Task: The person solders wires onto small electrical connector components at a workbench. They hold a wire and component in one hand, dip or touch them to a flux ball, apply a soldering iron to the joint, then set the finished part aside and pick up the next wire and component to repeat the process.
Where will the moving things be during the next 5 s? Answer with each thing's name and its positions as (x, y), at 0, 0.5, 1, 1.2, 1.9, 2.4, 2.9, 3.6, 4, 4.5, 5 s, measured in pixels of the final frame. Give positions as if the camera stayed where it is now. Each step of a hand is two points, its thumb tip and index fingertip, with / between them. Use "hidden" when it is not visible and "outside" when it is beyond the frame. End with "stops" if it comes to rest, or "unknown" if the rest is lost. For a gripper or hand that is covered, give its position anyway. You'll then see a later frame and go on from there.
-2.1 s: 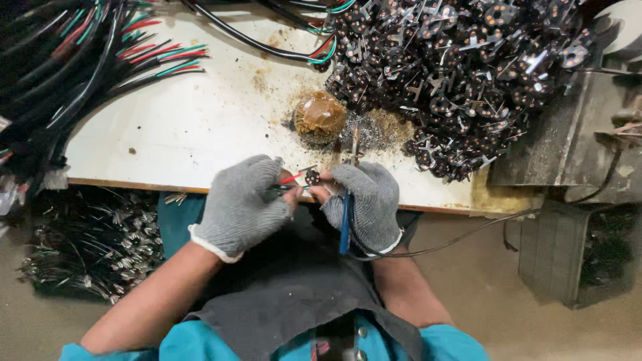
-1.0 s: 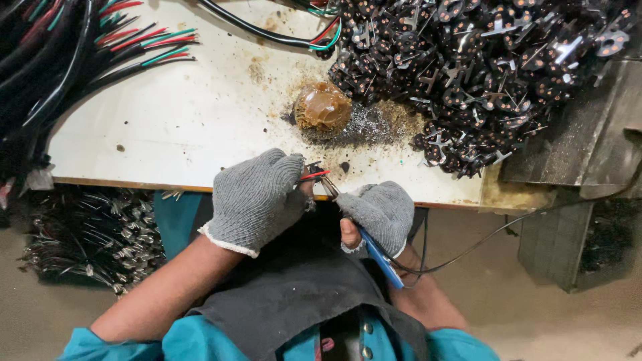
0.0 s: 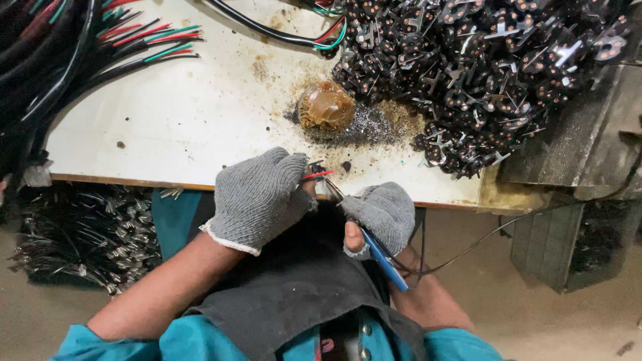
blue-handled soldering iron: (364, 234) (353, 234) (368, 226) (368, 217) (371, 217) (375, 189) (378, 180) (378, 189) (382, 193) (374, 203) (375, 191)
black cable with red and green wires: (312, 176) (312, 177) (313, 175) (313, 174) (312, 171) (312, 170) (304, 176) (315, 183) (316, 185) (317, 196) (320, 183)
small round black connector: (318, 170) (318, 170) (318, 169) (319, 168) (317, 166) (316, 165) (319, 170) (321, 173) (322, 175) (319, 200) (319, 164)
left hand: (310, 183)/(300, 174) (312, 185)/(300, 174) (312, 181)/(299, 176) (313, 183)/(301, 176) (312, 180)/(299, 172) (311, 179)/(299, 171) (314, 194)/(308, 164) (309, 187)/(302, 183) (310, 187)/(303, 184) (307, 197)/(300, 193) (310, 187)/(302, 188)
right hand: (348, 222)/(350, 205) (333, 223)/(336, 210) (348, 213)/(350, 198) (350, 201)/(353, 186) (348, 206)/(353, 188) (339, 183)/(356, 165) (327, 178)/(344, 171) (318, 197)/(346, 177) (327, 189)/(352, 179) (328, 197)/(351, 185) (319, 197)/(349, 176)

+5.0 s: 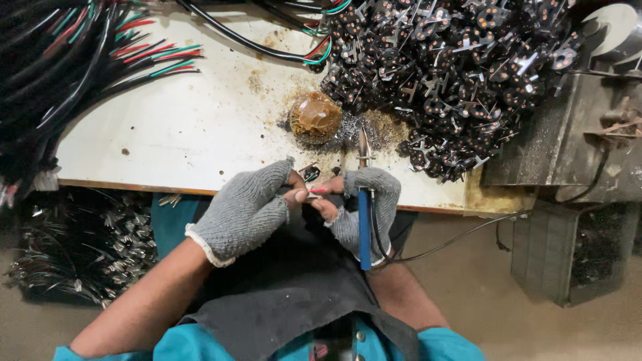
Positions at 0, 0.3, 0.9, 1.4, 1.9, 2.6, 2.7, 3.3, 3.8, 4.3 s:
blue-handled soldering iron: (364, 198) (365, 200) (363, 207) (370, 192) (368, 194) (365, 196) (360, 205) (337, 207) (343, 208) (343, 207)
black cable with red and green wires: (312, 192) (302, 195) (295, 198) (255, 123) (260, 122) (259, 155) (271, 192) (293, 200) (297, 184) (299, 180)
small round black connector: (311, 173) (305, 165) (300, 158) (255, 85) (257, 83) (267, 103) (293, 155) (307, 192) (304, 182) (305, 180)
left hand: (302, 195)/(295, 197) (303, 200)/(294, 197) (302, 208)/(300, 200) (279, 123)/(268, 124) (281, 124)/(267, 125) (280, 159)/(267, 159) (281, 207)/(273, 202) (297, 211)/(286, 202) (295, 193)/(288, 182) (297, 186)/(289, 179)
right hand: (311, 204)/(340, 184) (316, 202)/(329, 196) (319, 204)/(351, 189) (335, 170)/(346, 169) (332, 177)/(354, 172) (324, 180)/(333, 174) (314, 196)/(329, 176) (316, 192)/(308, 177) (302, 194)/(315, 176) (306, 191)/(313, 171)

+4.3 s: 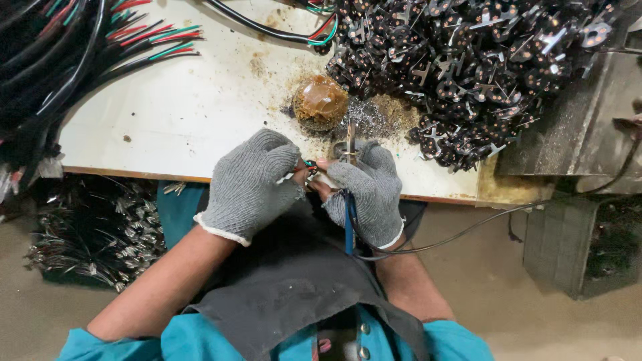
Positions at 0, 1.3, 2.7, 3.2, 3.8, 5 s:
blue-handled soldering iron: (349, 197) (352, 232) (358, 230) (380, 210) (449, 172) (355, 190)
small round black connector: hidden hidden hidden hidden (408, 139) (343, 147)
right hand: (312, 179)/(318, 159) (329, 220)/(331, 206) (338, 217)/(336, 203) (358, 210)/(362, 186) (413, 144)/(440, 139) (348, 172)/(339, 164)

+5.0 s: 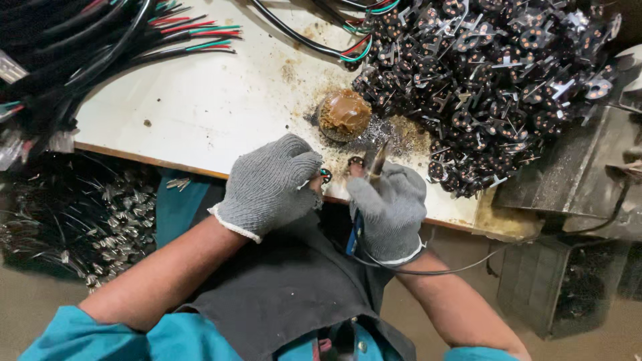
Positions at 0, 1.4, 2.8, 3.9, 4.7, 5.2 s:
blue-handled soldering iron: (362, 206) (375, 195) (392, 231) (387, 231) (382, 241) (383, 226)
small round black connector: (356, 163) (348, 169) (338, 180) stops
black cable with red and green wires: hidden hidden (280, 219) (322, 218) (316, 220) (322, 219)
right hand: (357, 188)/(351, 179) (351, 177)/(355, 161) (339, 233)/(379, 209) (331, 222)/(339, 216) (331, 224)/(334, 222) (339, 214)/(339, 215)

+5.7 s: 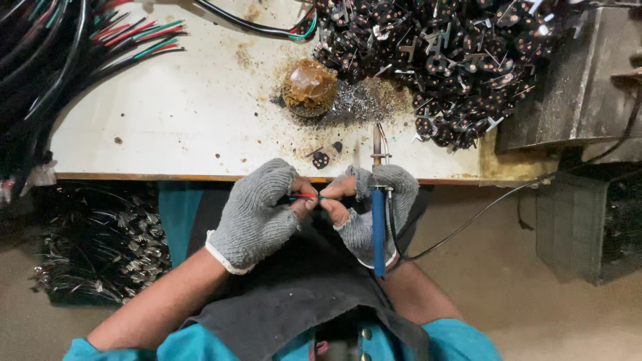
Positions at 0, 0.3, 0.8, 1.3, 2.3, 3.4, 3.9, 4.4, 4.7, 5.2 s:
blue-handled soldering iron: (378, 200) (379, 190) (380, 187) (376, 189) (375, 190) (353, 188) (367, 194) (370, 217) (367, 224) (368, 225)
black cable with red and green wires: (303, 197) (303, 194) (302, 191) (302, 187) (302, 195) (254, 106) (302, 174) stops
left hand: (306, 207)/(305, 196) (304, 206)/(307, 194) (312, 200)/(303, 191) (312, 198)/(304, 190) (307, 195)/(300, 188) (274, 117)/(263, 113) (303, 181)/(303, 174) (306, 178)/(300, 175) stops
right hand: (319, 199)/(328, 192) (324, 197)/(341, 181) (331, 193)/(348, 170) (321, 199)/(353, 169) (326, 189)/(353, 168) (315, 178)/(329, 163) (343, 206)/(356, 166) (344, 205)/(347, 191) (343, 212)/(339, 196) (343, 214)/(341, 198)

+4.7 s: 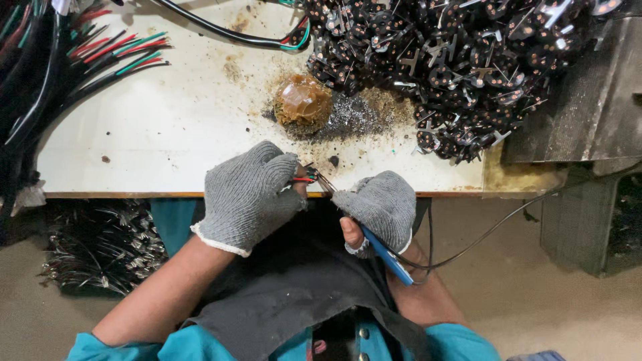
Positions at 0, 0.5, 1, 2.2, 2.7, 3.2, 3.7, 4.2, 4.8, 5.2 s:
blue-handled soldering iron: (365, 231) (366, 231) (360, 236) (367, 231) (359, 238) (371, 230) (382, 182) (374, 183) (370, 182) (375, 193)
small round black connector: (311, 173) (312, 173) (315, 173) (315, 172) (317, 173) (317, 171) (317, 171) (315, 173) (315, 168) (303, 154)
left hand: (303, 183)/(295, 178) (303, 182)/(297, 177) (303, 188)/(297, 178) (308, 184)/(297, 175) (308, 189)/(296, 177) (309, 185)/(297, 174) (310, 189)/(299, 175) (310, 192)/(298, 177) (311, 186)/(300, 172) (301, 197)/(301, 191)
right hand: (341, 218)/(337, 201) (341, 220)/(339, 203) (342, 220)/(337, 213) (348, 222)/(346, 205) (339, 224)/(342, 223) (345, 217)/(352, 200) (352, 181)/(373, 156) (325, 188)/(334, 171) (319, 180)/(354, 159) (316, 200)/(334, 188)

